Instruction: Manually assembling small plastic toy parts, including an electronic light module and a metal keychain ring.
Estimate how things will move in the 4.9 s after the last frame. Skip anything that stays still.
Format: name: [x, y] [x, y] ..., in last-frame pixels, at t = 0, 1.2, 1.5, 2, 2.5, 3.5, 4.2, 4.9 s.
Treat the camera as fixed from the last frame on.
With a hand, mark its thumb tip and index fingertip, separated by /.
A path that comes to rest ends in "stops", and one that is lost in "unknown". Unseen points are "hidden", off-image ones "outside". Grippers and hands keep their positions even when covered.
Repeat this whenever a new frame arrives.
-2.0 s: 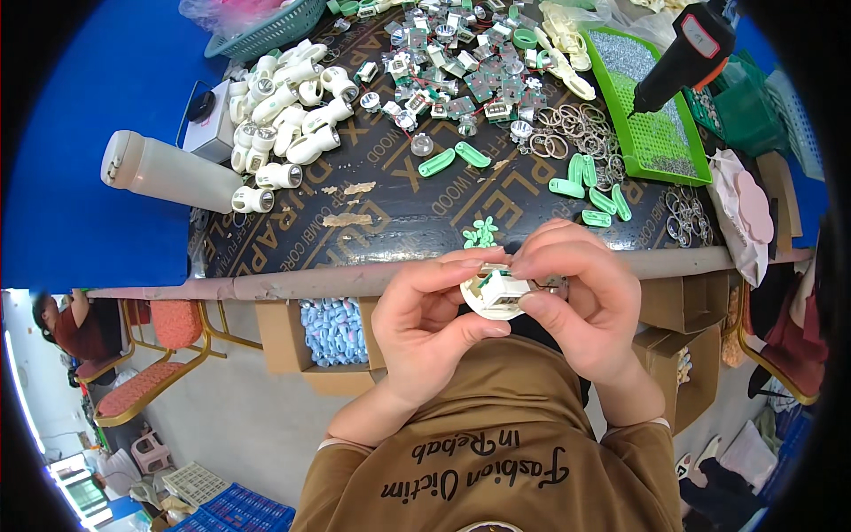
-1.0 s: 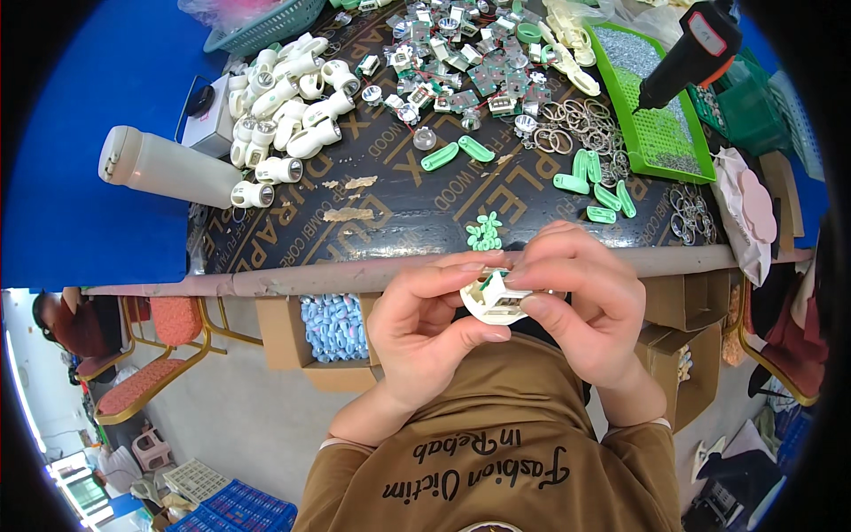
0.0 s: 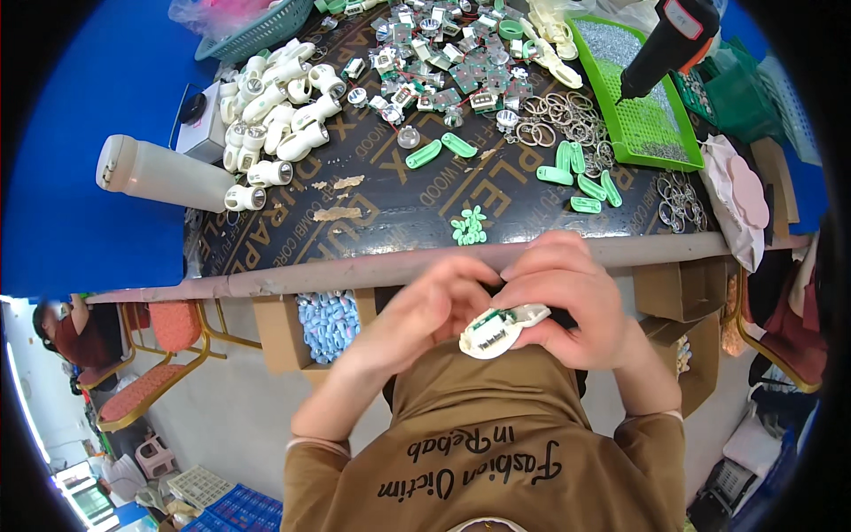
white shell half with battery slot: [495, 336] [507, 287] [506, 286] [494, 277] [498, 278] [476, 332] [490, 300] [484, 301]
electronic light module with reflector: [497, 322] [519, 271] [522, 270] [511, 283] [500, 292] [486, 340] [490, 312] [491, 306]
left hand: [444, 290]/[493, 266] [514, 301]/[526, 278] [515, 294]/[529, 276] [503, 286]/[510, 271] [502, 307]/[502, 260] [485, 360]/[486, 302] [509, 325]/[493, 274] [503, 320]/[485, 280]
right hand: [515, 333]/[507, 296] [549, 248]/[551, 246] [549, 249]/[553, 244] [537, 287]/[539, 276] [531, 286]/[532, 275] [512, 351]/[533, 315] [511, 311]/[521, 293] [505, 316]/[527, 260]

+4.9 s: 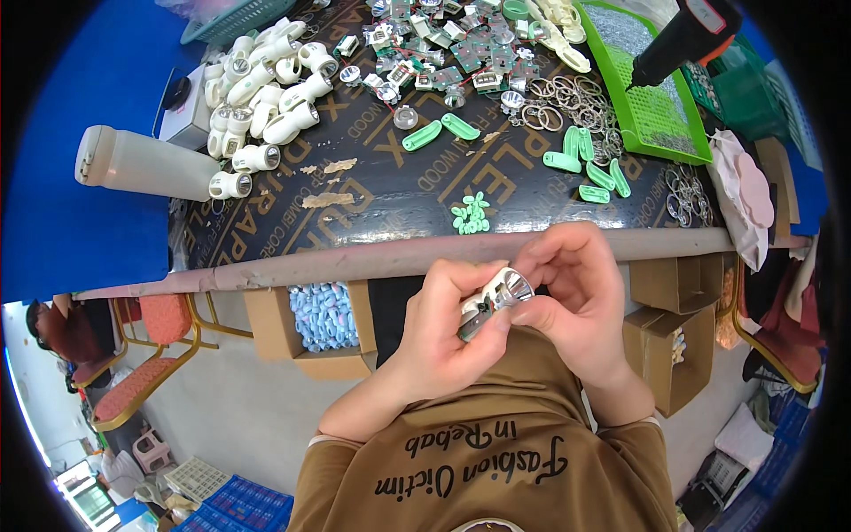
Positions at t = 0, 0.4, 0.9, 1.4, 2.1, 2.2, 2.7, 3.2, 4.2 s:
white shell half with battery slot: [487, 295] [481, 324] [485, 309] [471, 367] [429, 244] [441, 239] [471, 206] [478, 226] [433, 197]
electronic light module with reflector: [495, 301] [491, 331] [491, 314] [473, 355] [418, 234] [431, 228] [463, 204] [482, 220] [428, 192]
left hand: [507, 315]/[488, 273] [487, 354]/[478, 301] [502, 329]/[487, 288] [453, 352]/[463, 273] [398, 269]/[375, 232] [413, 268]/[389, 230] [449, 241]/[436, 209] [469, 272]/[450, 244] [418, 232]/[398, 204]
right hand: [510, 312]/[535, 252] [537, 328]/[541, 281] [500, 323]/[532, 295] [496, 318]/[500, 288] [502, 201]/[500, 192] [516, 207]/[518, 203] [542, 207]/[540, 204] [492, 253]/[499, 244] [559, 80]/[552, 49]

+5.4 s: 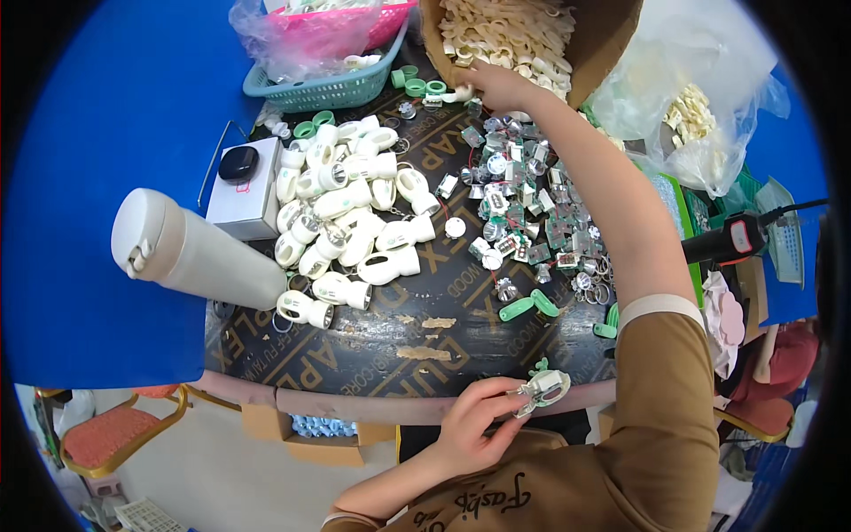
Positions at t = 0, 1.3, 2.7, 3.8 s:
white shell half with battery slot: [545, 391] [516, 364] [589, 411] [588, 409]
electronic light module with reflector: [544, 384] [513, 359] hidden hidden
white shell cover half: hidden [612, 254] [588, 401] [587, 397]
left hand: [525, 414]/[524, 399] [495, 387]/[491, 367] [560, 420]/[554, 390] [562, 409]/[575, 382]
right hand: [489, 98]/[456, 83] [605, 272]/[613, 232] [612, 401]/[616, 387] [609, 399]/[616, 386]

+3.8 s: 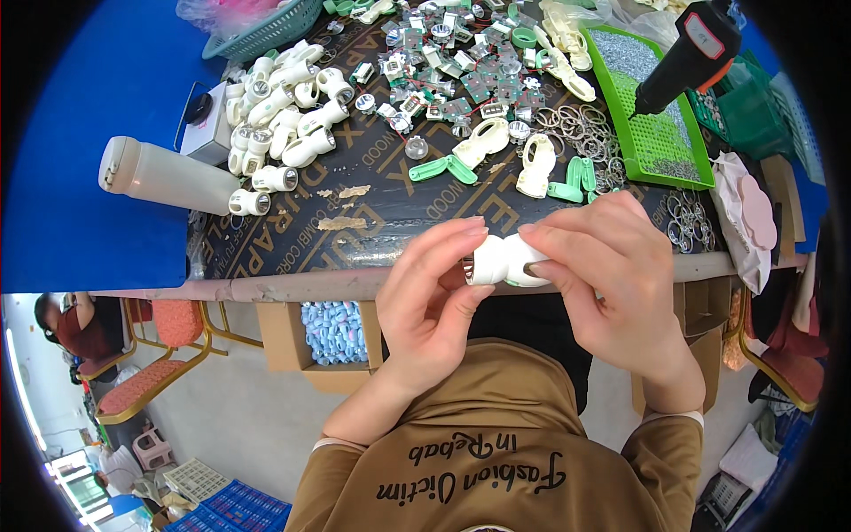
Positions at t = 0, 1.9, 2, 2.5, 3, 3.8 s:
white shell half with battery slot: [511, 275] [433, 278] [433, 275] [489, 234] [475, 244] [475, 276]
white shell cover half: [507, 258] [418, 274] [417, 271] [470, 230] [455, 243] [454, 273]
metal key ring with chain: hidden [579, 130] [579, 130] [586, 213] [570, 256] [532, 291]
left hand: [484, 279]/[480, 233] [461, 295]/[453, 256] [465, 292]/[456, 253] [526, 240]/[513, 205] [526, 263]/[494, 214] [507, 309]/[495, 239]
right hand: [548, 266]/[540, 237] [586, 132]/[592, 132] [588, 130]/[595, 131] [610, 197]/[601, 196] [599, 249]/[581, 220] [544, 296]/[547, 288]

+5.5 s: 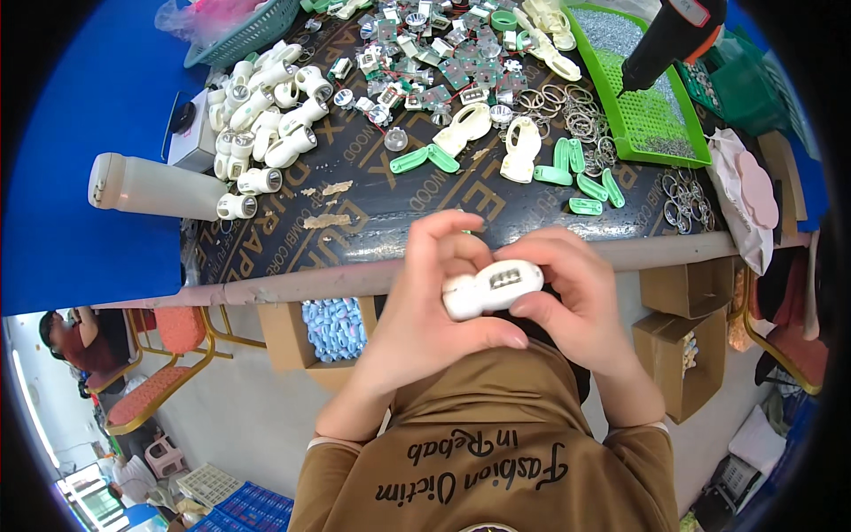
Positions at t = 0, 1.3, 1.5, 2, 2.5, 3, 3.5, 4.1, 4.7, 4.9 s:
white shell half with battery slot: [495, 289] [518, 293] [516, 299] [216, 84] hidden hidden hidden hidden hidden hidden
white shell cover half: [487, 305] [515, 282] [512, 290] [213, 85] hidden hidden hidden hidden hidden hidden
white plastic shell half: [350, 6] [350, 6] [350, 6] [350, 6] [350, 6] [350, 6] [350, 6] [350, 6] [387, 11] [405, 14]
left hand: [524, 341]/[472, 219] [515, 309]/[501, 254] [512, 312]/[496, 258] [220, 92]/[204, 88] [271, 100]/[264, 73] [260, 134]/[276, 128] [289, 105]/[288, 100] [309, 109]/[306, 100] [315, 117]/[313, 100] [326, 99]/[322, 76]
right hand: [508, 302]/[509, 258] [527, 293]/[508, 252] [528, 296]/[512, 263] [571, 234]/[566, 197] [642, 234]/[639, 224] [638, 276]/[629, 258] [635, 234]/[629, 225] [396, 23]/[399, 20] [371, 20]/[362, 17] [364, 18]/[353, 16]

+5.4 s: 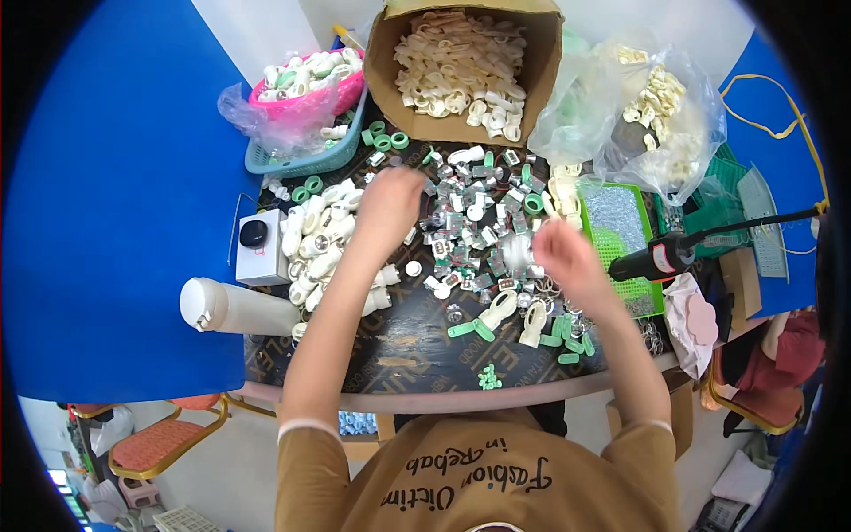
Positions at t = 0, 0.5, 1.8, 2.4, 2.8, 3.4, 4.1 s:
white plastic shell half: [516, 251] [512, 312] hidden hidden hidden hidden hidden
bunch of cream shell halves: [565, 193] [565, 193] [555, 181] [510, 307] [393, 358] [418, 365] [418, 365]
small bunch of white shell halves: [561, 243] [561, 243] [561, 243] [561, 243] [561, 243] [552, 187] [551, 198]
left hand: [419, 188]/[421, 183] [463, 157]/[462, 140] [472, 350]/[476, 326] [437, 338]/[443, 318] [377, 360]/[392, 332] [400, 365]/[403, 335] [394, 363]/[401, 340]
right hand: [533, 257]/[538, 249] [519, 345]/[517, 332] [559, 199]/[550, 182] [520, 312]/[511, 286] [400, 388]/[389, 366] [543, 194]/[548, 157] [559, 178]/[536, 171]

